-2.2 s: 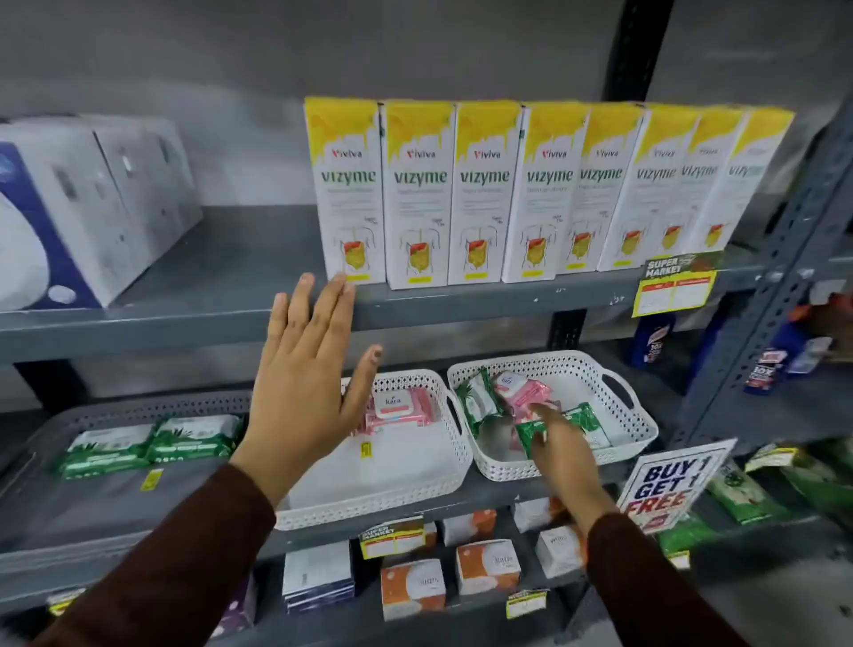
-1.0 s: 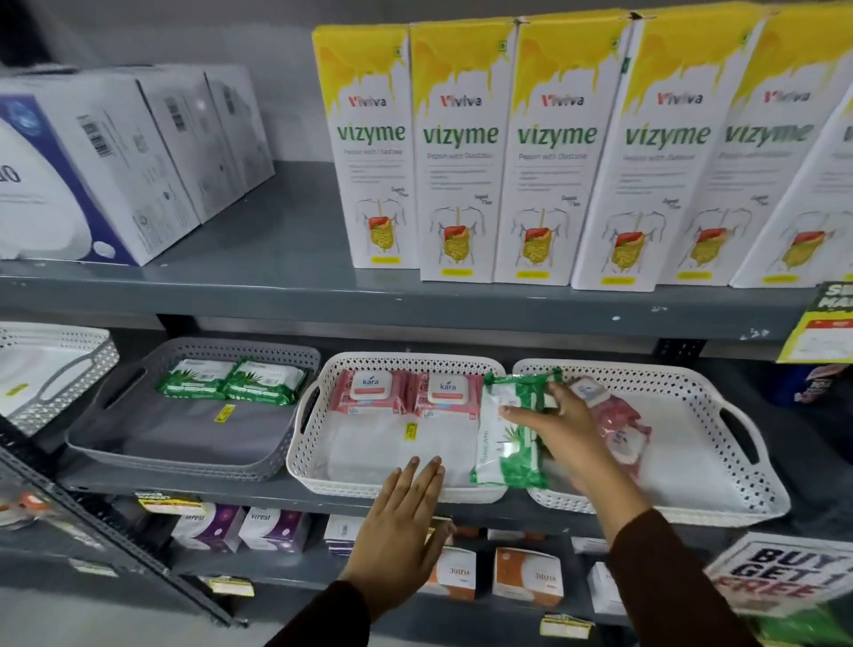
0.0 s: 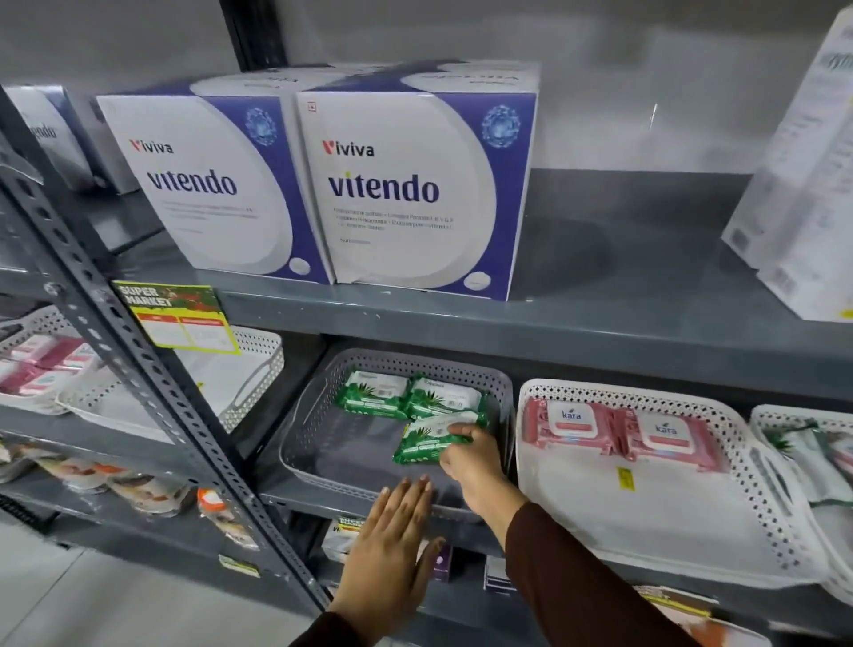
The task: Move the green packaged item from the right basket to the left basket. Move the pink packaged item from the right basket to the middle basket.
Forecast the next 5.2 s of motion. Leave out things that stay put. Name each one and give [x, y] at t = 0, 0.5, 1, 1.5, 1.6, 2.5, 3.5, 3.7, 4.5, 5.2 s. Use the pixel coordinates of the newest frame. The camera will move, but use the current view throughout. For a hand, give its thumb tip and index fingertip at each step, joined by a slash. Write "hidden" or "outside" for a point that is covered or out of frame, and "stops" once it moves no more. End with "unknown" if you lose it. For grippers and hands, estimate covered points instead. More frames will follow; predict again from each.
green wipes pack: [437, 439] [453, 450] stops
green wipes pack: [813, 462] [813, 462] [813, 462] [813, 462] [813, 462] [813, 462] [822, 487] outside [373, 415] [369, 418]
pink Kara wipes pack: outside outside outside outside outside [665, 466] [686, 483] stops
left hand: [438, 543]/[428, 488] [527, 550]/[512, 490] outside/[816, 570] outside/[823, 577] outside/[804, 575] [738, 621]/[712, 554] [725, 618]/[703, 551] [616, 581]/[590, 519] [373, 525]/[361, 477] [633, 611]/[603, 541]
right hand: [450, 459]/[446, 436] [543, 459]/[518, 430] outside outside outside [689, 508]/[695, 472] [823, 509]/outside [847, 473]/outside [369, 436]/[380, 429] [772, 480]/[767, 467]

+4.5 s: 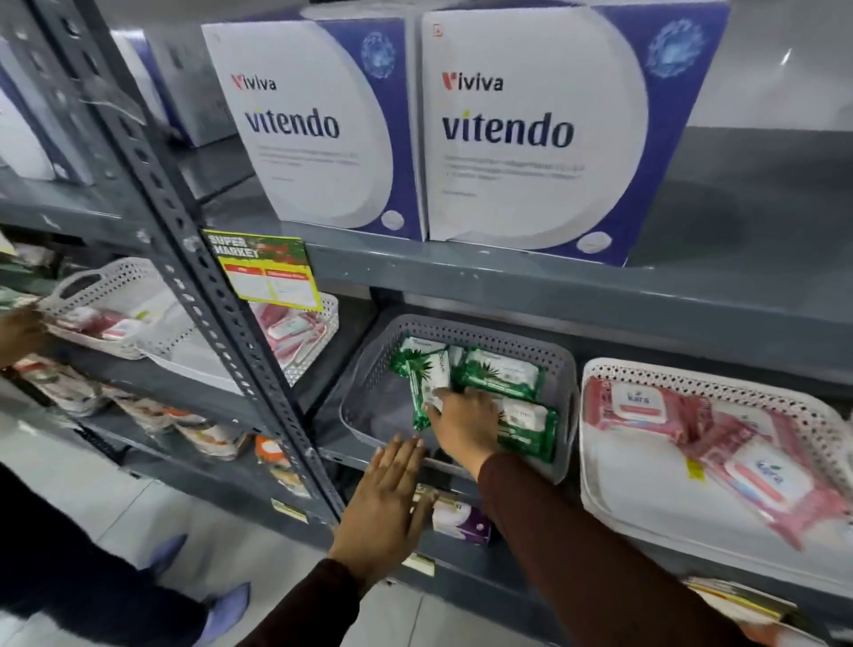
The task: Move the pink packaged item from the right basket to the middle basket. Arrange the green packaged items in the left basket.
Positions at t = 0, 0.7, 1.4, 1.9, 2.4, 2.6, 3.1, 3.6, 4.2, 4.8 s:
green wipes pack: [517, 426] [517, 426] [517, 426] [517, 426] [517, 426] [517, 426] [517, 426] [517, 426] [517, 426] [497, 419]
pink Kara wipes pack: [766, 478] [766, 478] [766, 478] [766, 478] [766, 478] [766, 478] [747, 470] [760, 502] [760, 487] [763, 488]
pink Kara wipes pack: outside outside outside outside [688, 424] [636, 438] [656, 467] [640, 463] [655, 461] [643, 460]
left hand: [434, 490]/[421, 443] [710, 605]/[675, 531] [829, 632]/[784, 556] [768, 612]/[738, 543] [700, 582]/[682, 527] [705, 576]/[681, 537] [635, 437]/[691, 423] [647, 465]/[647, 436] [659, 456]/[663, 422] [410, 386]/[442, 355]
right hand: [428, 403]/[436, 397] outside outside outside [693, 465]/[709, 420] [648, 474]/[651, 432] [745, 502]/[754, 450] [805, 530]/[750, 468] [790, 516]/[740, 453] [529, 438]/[499, 407]

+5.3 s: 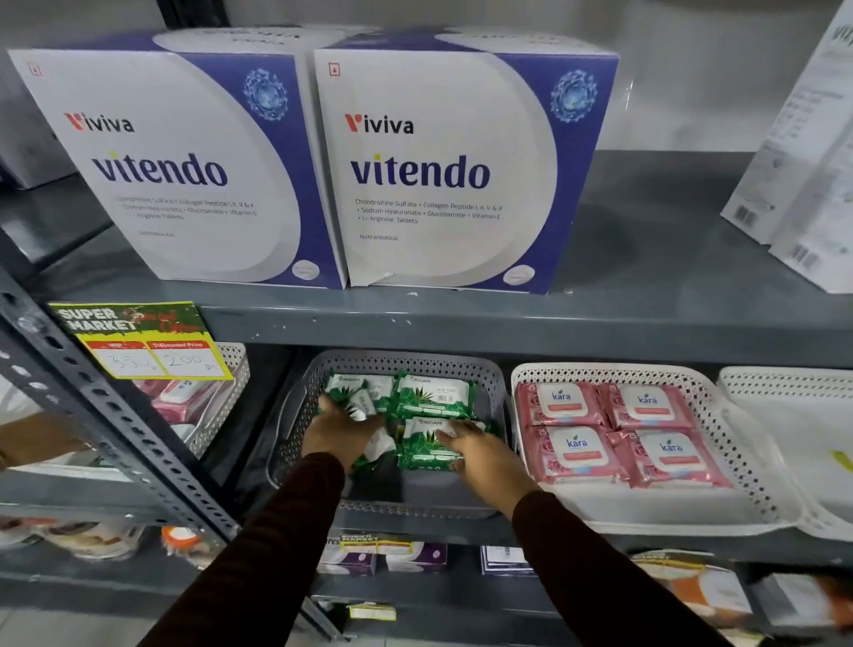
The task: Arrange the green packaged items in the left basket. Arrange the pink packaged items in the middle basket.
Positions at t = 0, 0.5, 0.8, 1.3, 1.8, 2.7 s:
green wipes pack: [363, 430] [360, 450] [360, 441] [360, 437] [363, 437] [369, 444]
left hand: [385, 417]/[328, 407] [365, 475]/[373, 430] [379, 453]/[379, 407] [374, 406]/[365, 372] [372, 399]/[369, 382] [600, 420]/[578, 385]
right hand: [478, 458]/[438, 425] [453, 452]/[439, 429] [452, 451]/[430, 421] [424, 417]/[436, 380] [421, 415]/[440, 386] [640, 439]/[640, 399]

